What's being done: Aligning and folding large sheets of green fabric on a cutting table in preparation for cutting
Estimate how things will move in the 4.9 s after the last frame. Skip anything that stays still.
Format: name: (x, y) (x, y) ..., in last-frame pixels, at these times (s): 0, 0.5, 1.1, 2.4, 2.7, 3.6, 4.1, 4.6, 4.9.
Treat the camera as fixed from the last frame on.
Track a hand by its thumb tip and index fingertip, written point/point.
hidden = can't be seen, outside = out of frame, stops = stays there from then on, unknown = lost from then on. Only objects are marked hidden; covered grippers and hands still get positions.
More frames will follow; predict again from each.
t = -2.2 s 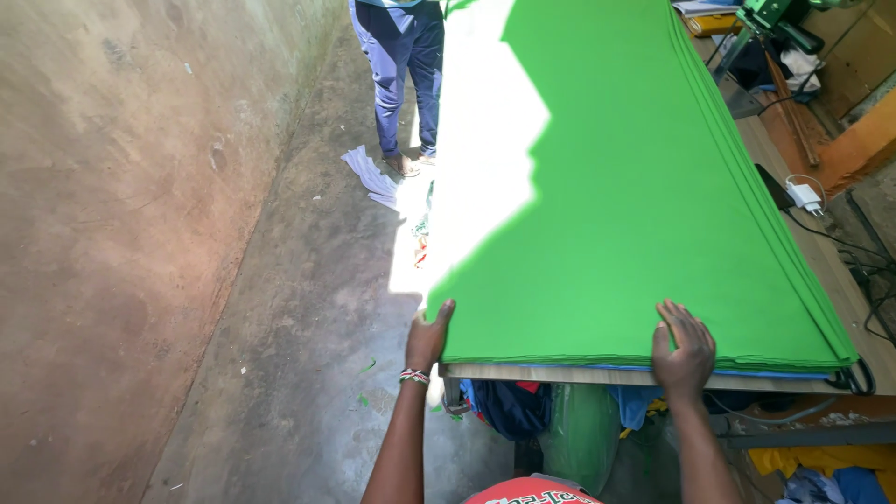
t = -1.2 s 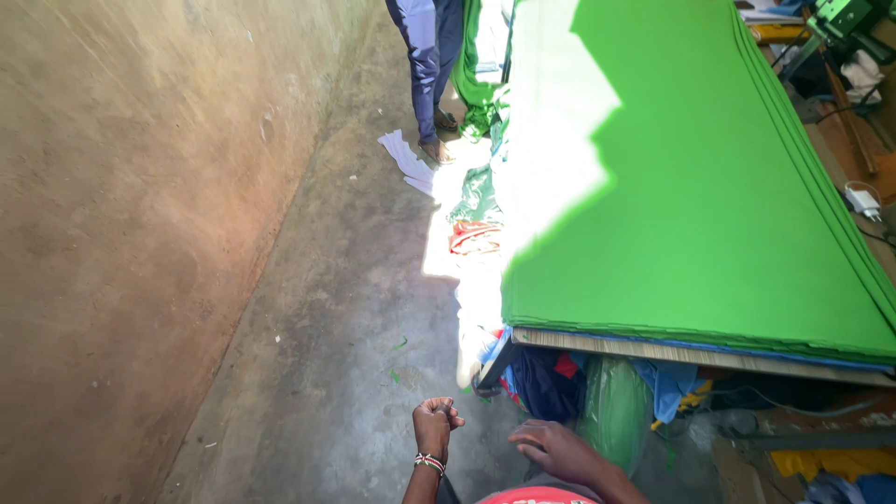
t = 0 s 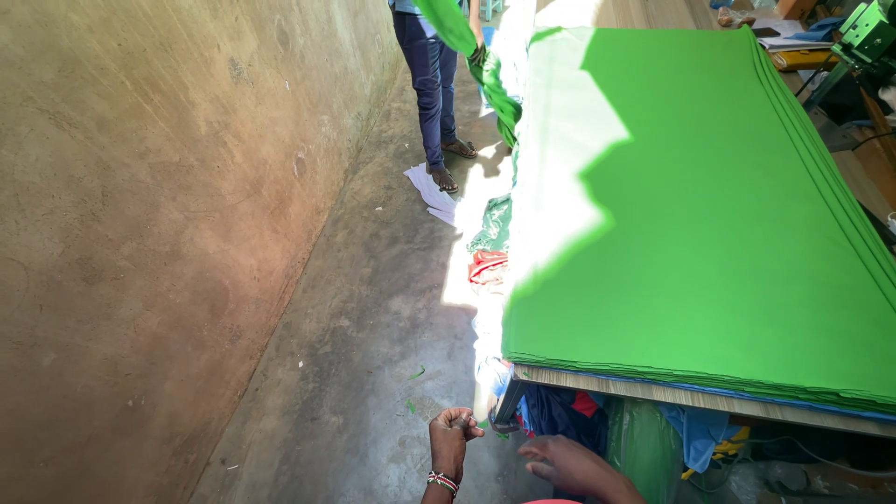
green fabric sheet: (473, 56) (473, 56) (422, 308) (250, 452) (260, 399) (352, 387) (397, 350) (419, 322) (417, 324)
left hand: (466, 413)/(472, 412) (451, 402)/(455, 403) (506, 310)/(509, 305) (91, 502)/outside outside (430, 383)/(436, 380) (473, 387)/(479, 384) (442, 386)/(450, 386) (387, 375)/(393, 382)
right hand: (528, 468)/(520, 454) (529, 456)/(520, 444) (518, 257)/(495, 270) (495, 443)/(501, 418) (523, 466)/(515, 455) (461, 479)/(475, 500) (473, 421)/(489, 426) (484, 411)/(499, 416) (515, 381)/(523, 381)

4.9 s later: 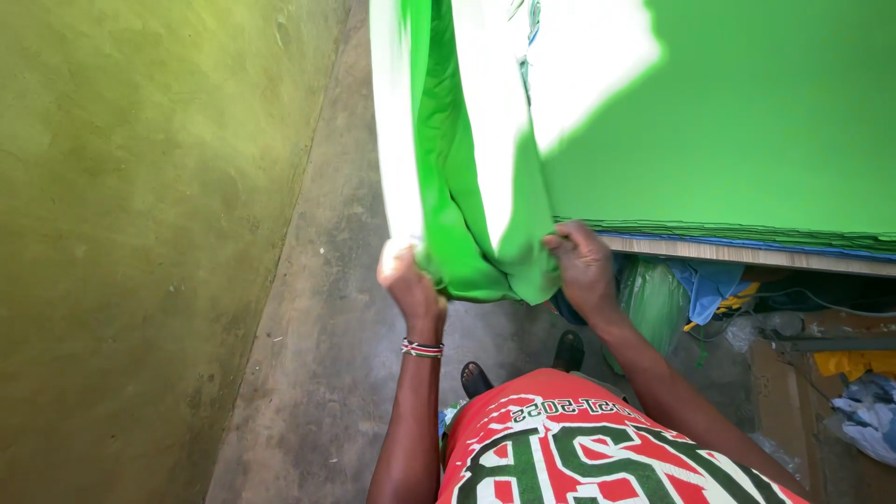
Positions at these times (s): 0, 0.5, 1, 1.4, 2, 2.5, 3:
green fabric sheet: (462, 147) (474, 127) (486, 101) (505, 119) (497, 140) (493, 153) (493, 149)
left hand: (414, 243)/(420, 249) (370, 243)/(372, 247) (498, 214)/(500, 220) (508, 225)/(511, 221) (513, 245)/(518, 243) (503, 255)/(510, 250) (478, 253)/(481, 269)
right hand: (543, 241)/(551, 241) (622, 200)/(618, 205) (510, 241)/(515, 237) (520, 242)/(519, 239) (526, 261)/(518, 256) (518, 272)/(515, 273) (501, 296)/(500, 297)

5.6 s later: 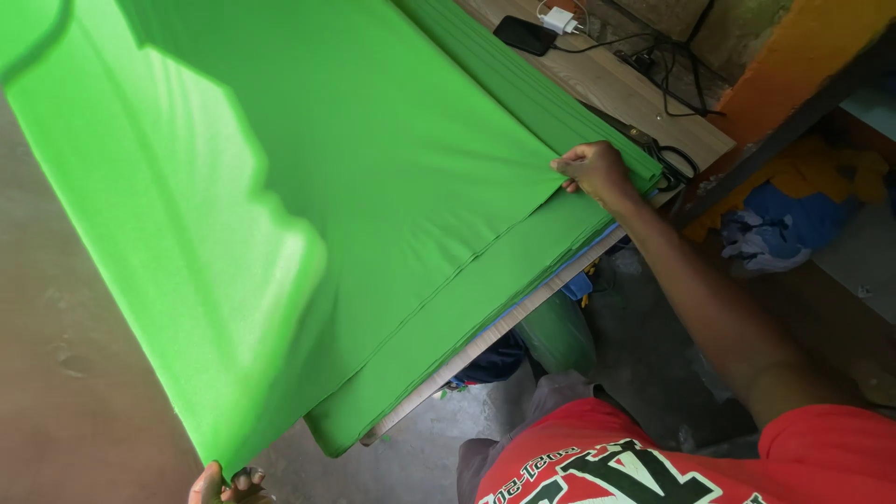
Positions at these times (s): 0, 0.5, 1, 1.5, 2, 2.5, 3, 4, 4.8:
green fabric sheet: (280, 182) (360, 156) (368, 189) (385, 211) (393, 216) (399, 221) (394, 213) (353, 135) (395, 42)
left hand: (212, 465)/(235, 482) (279, 398)/(276, 399) (297, 410)/(297, 422) (311, 429)/(307, 442) (320, 436)/(315, 451) (323, 441)/(319, 455) (357, 320)/(332, 320) (505, 252)/(480, 221) (623, 166)/(624, 144)
right hand: (551, 165)/(559, 169) (608, 126)/(615, 125) (620, 149)/(630, 145) (639, 168)/(652, 166) (650, 172)/(659, 168) (650, 172)/(661, 168) (652, 170)/(657, 166) (536, 103)/(555, 81) outside

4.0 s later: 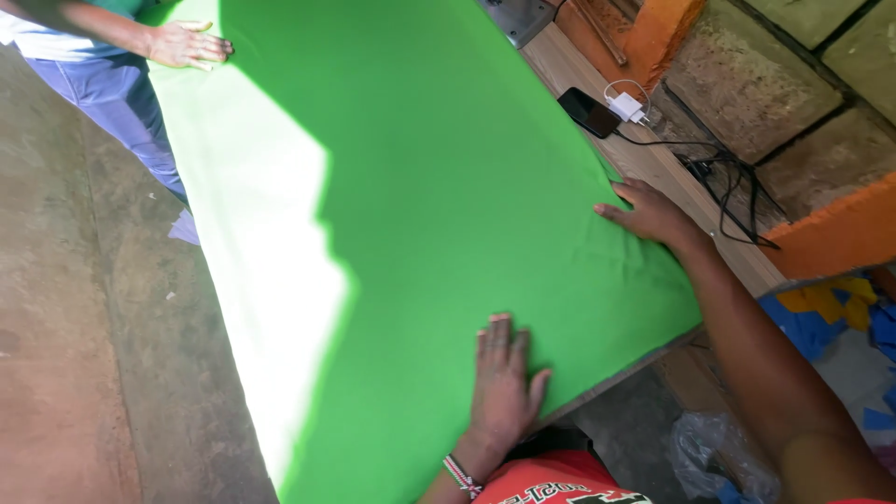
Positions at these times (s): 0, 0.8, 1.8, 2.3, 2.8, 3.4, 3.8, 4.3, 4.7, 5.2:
green fabric sheet: (413, 224) (457, 137) (435, 119) (434, 136) (427, 186) (426, 250) stops
left hand: (549, 371)/(525, 330) (675, 291)/(676, 264) (656, 283)/(667, 261) (671, 329)/(671, 275) (637, 384)/(643, 346) (335, 436)/(288, 424) (330, 454)/(286, 441) (343, 456)/(300, 442) (344, 456)/(301, 441) (344, 449)/(302, 432)
right hand: (598, 208)/(615, 183) (500, 58)/(512, 50) (513, 76)/(511, 18) (635, 212)/(626, 150) (704, 285)/(718, 236) (621, 303)/(637, 265) (632, 305)/(640, 281) (653, 299)/(650, 275) stops

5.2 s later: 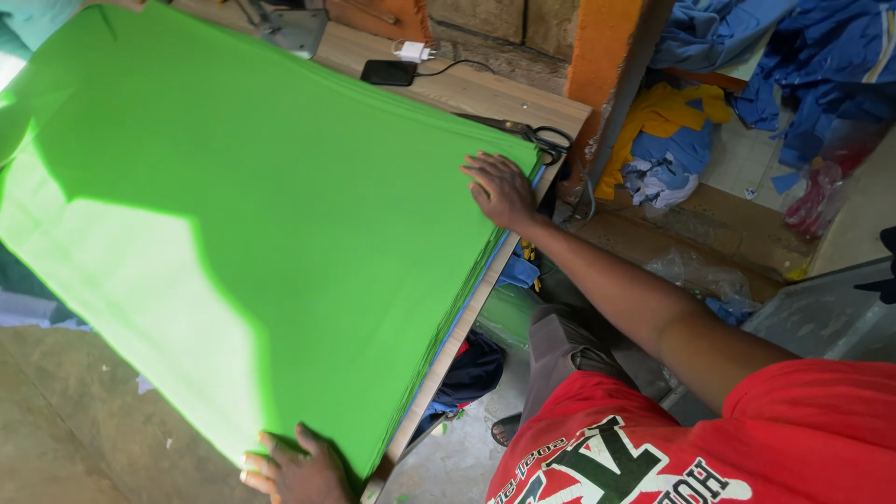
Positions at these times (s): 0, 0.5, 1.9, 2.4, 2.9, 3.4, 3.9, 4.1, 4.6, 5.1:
left hand: (295, 426)/(258, 435) (375, 300)/(349, 303) (434, 235)/(403, 232) (352, 417)/(319, 457) (353, 419)/(319, 457) (352, 415)/(317, 454) (350, 416)/(316, 456) (352, 418)/(316, 457) (361, 426)/(323, 458) (373, 434)/(330, 462)
right hand: (471, 183)/(463, 165) (469, 182)/(459, 161) (483, 190)/(471, 182) (457, 208)/(442, 193) (456, 206)/(444, 200) stops

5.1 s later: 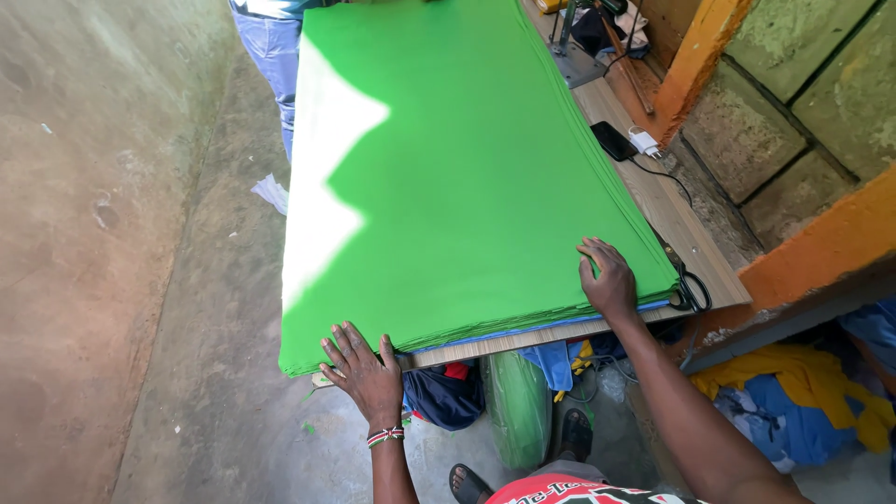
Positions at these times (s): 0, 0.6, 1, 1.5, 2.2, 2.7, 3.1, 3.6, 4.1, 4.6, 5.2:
green fabric sheet: hidden hidden hidden (271, 41) (271, 41) (271, 41) (271, 41) (228, 236) (198, 327) (191, 348) (121, 406)
left hand: (384, 339)/(345, 325) (394, 356)/(347, 331) (401, 366)/(351, 332) (403, 365)/(353, 329) (402, 375)/(353, 338) (376, 394)/(347, 351) (205, 393)/(208, 392) (58, 305)/(97, 268) (100, 451)/(107, 419) (49, 489)/(49, 482) outside
right hand: (584, 260)/(579, 247) (585, 261)/(578, 249) (585, 260)/(578, 250) (586, 259)/(579, 249) (587, 259)/(580, 250) (491, 328)/(484, 319) (327, 351)/(330, 328) (296, 249)/(287, 256) (312, 357)/(329, 346) (294, 420)/(320, 398) (344, 476)/(345, 468)

